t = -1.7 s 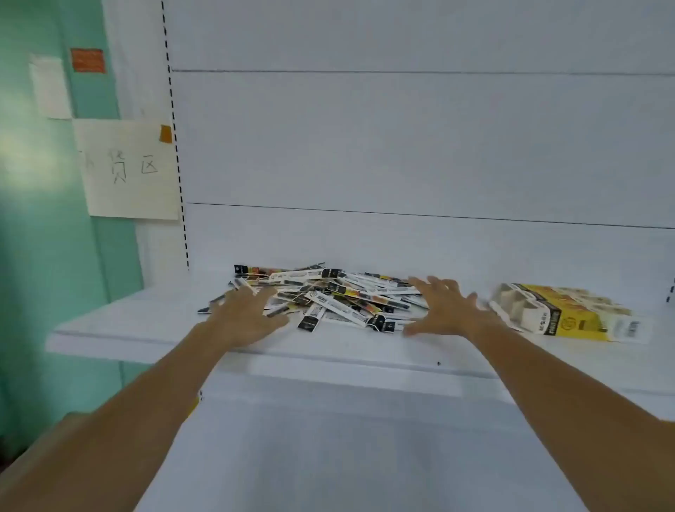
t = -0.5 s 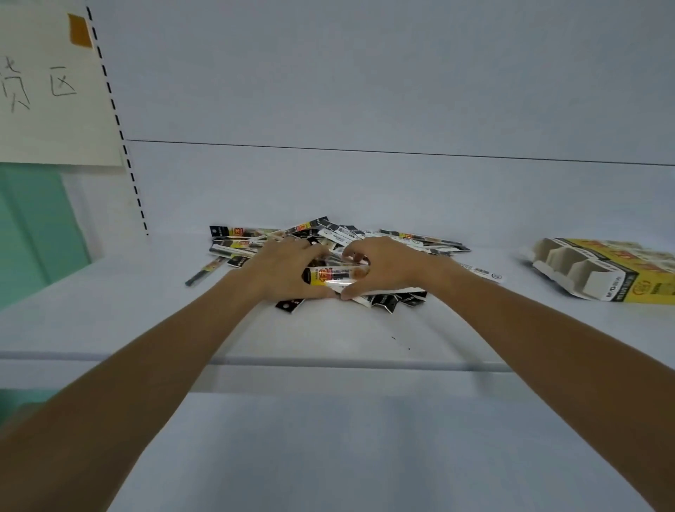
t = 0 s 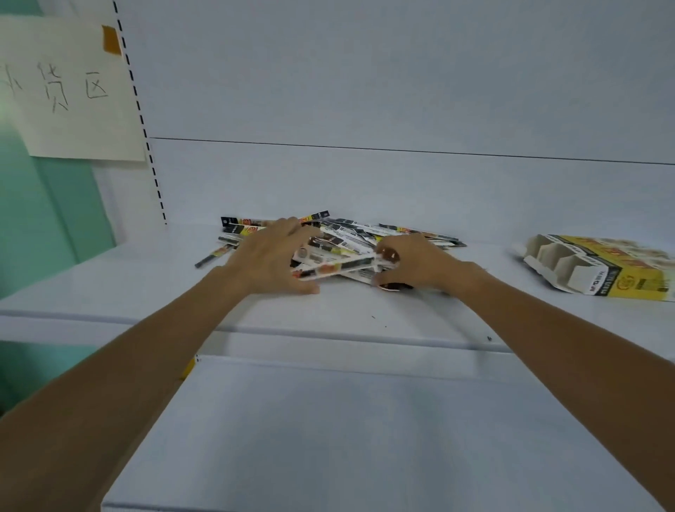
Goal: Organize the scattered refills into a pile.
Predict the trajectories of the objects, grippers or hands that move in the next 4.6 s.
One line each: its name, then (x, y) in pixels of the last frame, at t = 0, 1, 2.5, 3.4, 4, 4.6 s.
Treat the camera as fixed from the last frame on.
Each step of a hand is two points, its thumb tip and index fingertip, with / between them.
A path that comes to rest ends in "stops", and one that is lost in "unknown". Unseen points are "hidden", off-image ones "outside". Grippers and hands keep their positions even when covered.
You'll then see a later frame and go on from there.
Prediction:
pile of packaged pen refills: (337, 255) (337, 253) (316, 256) stops
left hand: (322, 285)/(321, 227) (358, 290)/(346, 252) (333, 289)/(312, 255) (313, 299)/(302, 237) (293, 262)/(301, 258) (307, 237)/(304, 254)
right hand: (368, 282)/(373, 253) (368, 276)/(386, 255) (321, 279)/(321, 253) (312, 296)/(324, 252) (326, 296)/(330, 266) (326, 295)/(344, 277)

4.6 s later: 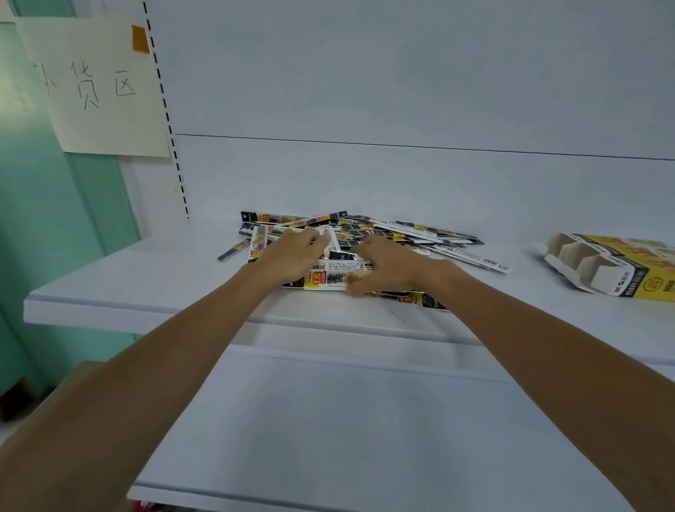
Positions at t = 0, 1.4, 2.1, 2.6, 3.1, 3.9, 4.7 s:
pile of packaged pen refills: (340, 253) (349, 248) (336, 258) (326, 256) (329, 255) (331, 248) (314, 247)
left hand: (327, 233)/(323, 249) (335, 271)/(348, 247) (327, 273)/(298, 240) (338, 303)/(339, 253) (332, 284)/(331, 255) (333, 279)/(328, 242) (296, 246)/(287, 210)
right hand: (345, 290)/(363, 272) (403, 221)/(407, 235) (378, 230)/(384, 244) (340, 230)/(323, 217) (330, 239)/(340, 242) (344, 281)/(341, 256) (334, 272)/(328, 222)

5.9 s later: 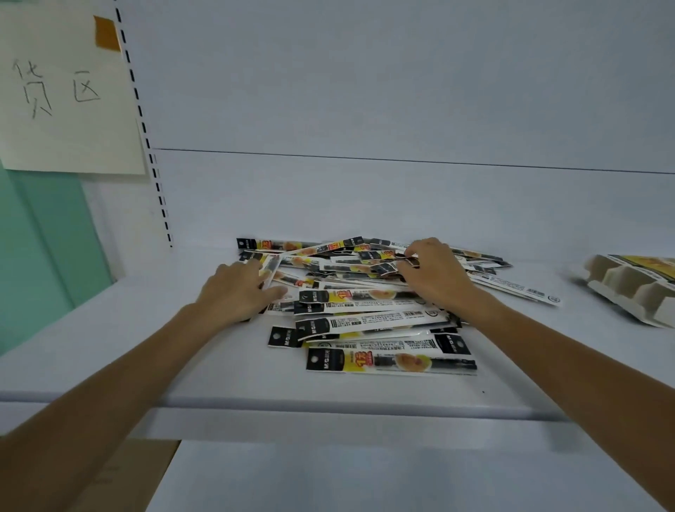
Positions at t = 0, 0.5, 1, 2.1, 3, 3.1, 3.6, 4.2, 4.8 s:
pile of packaged pen refills: (353, 298) (351, 299) (348, 308) (369, 314) (382, 300) (383, 300) (373, 285) (376, 288) (381, 283)
pair of packaged pen refills: (268, 270) (249, 265) (228, 263) (320, 214) hidden hidden hidden hidden hidden
left hand: (287, 288)/(261, 273) (264, 287)/(241, 281) (235, 277)/(221, 280) (313, 213)/(307, 220) (409, 349)/(387, 293) (414, 346)/(388, 294) (398, 331)/(381, 281) (403, 324)/(358, 249) (407, 322)/(365, 257)
right hand: (399, 261)/(408, 259) (378, 264)/(379, 255) (259, 320)/(275, 252) (350, 312)/(345, 275) (385, 270)/(380, 243) (382, 264)/(387, 249) (374, 254)/(384, 247) (367, 289)/(360, 268) (380, 312)/(370, 275)

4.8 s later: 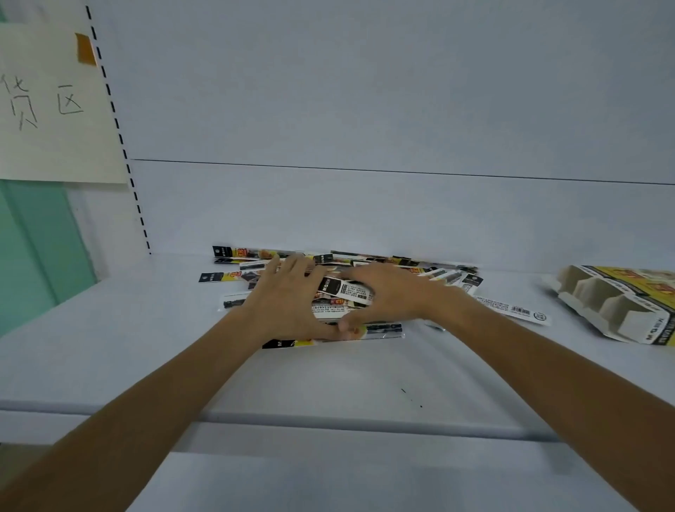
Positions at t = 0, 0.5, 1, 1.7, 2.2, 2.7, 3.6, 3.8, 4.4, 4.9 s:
pile of packaged pen refills: (337, 293) (350, 295) (352, 296) (359, 299) (341, 300) (329, 308) (329, 299) (331, 298) (322, 304) (322, 307)
small bunch of packaged pen refills: hidden hidden hidden (444, 269) (384, 241) hidden hidden hidden hidden hidden
left hand: (356, 334)/(327, 267) (372, 334)/(357, 277) (369, 336)/(351, 287) (373, 344)/(356, 291) (372, 343)/(332, 242) (349, 334)/(308, 242) (347, 340)/(319, 274) (349, 340)/(325, 268) (222, 242)/(209, 264) (303, 286)/(295, 277)
right hand: (332, 323)/(330, 285) (363, 278)/(368, 271) (462, 306)/(417, 269) (445, 290)/(456, 279) (382, 257)/(383, 250) (298, 279)/(295, 280) (406, 339)/(379, 280) (406, 319)/(387, 281) (408, 259)/(408, 264) (359, 280)/(358, 286)

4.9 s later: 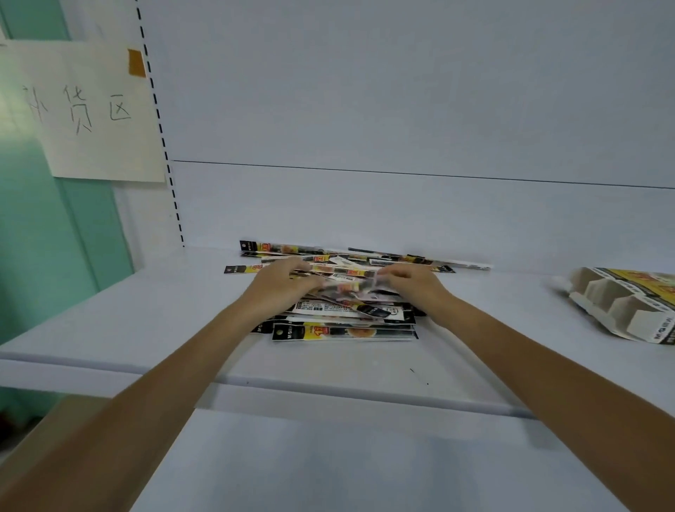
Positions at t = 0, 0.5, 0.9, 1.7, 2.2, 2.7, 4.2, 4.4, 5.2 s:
left hand: (323, 276)/(316, 268) (364, 317)/(362, 271) (352, 286)/(359, 256) (244, 261)/(248, 247) (283, 264)/(288, 260) (303, 258)/(304, 255) (273, 226)/(276, 238) (274, 239)/(261, 217) (281, 241)/(285, 253)
right hand: (374, 273)/(373, 279) (415, 263)/(411, 250) (416, 261)/(414, 271) (346, 263)/(356, 242) (336, 266)/(332, 251) (339, 274)/(334, 247) (326, 283)/(332, 250) (334, 266)/(336, 254) (390, 271)/(388, 273)

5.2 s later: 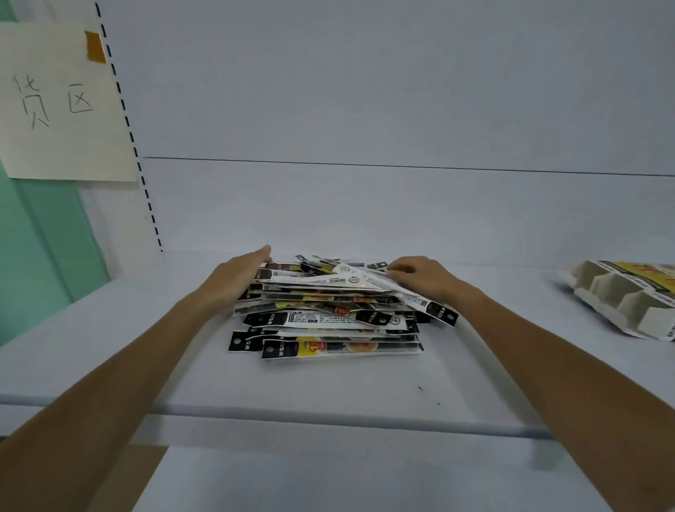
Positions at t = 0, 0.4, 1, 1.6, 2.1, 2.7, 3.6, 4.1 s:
left hand: (268, 244)/(273, 256) (247, 239)/(253, 258) (266, 229)/(278, 243) (293, 224)/(294, 234) (254, 224)/(252, 229) (307, 300)/(298, 273) (297, 261)/(300, 260) (252, 248)/(251, 254)
right hand: (387, 272)/(385, 274) (407, 252)/(413, 264) (376, 246)/(375, 250) (356, 246)/(365, 254) (360, 232)/(377, 253) (392, 313)/(385, 284) (439, 288)/(425, 257) (403, 249)/(405, 271)

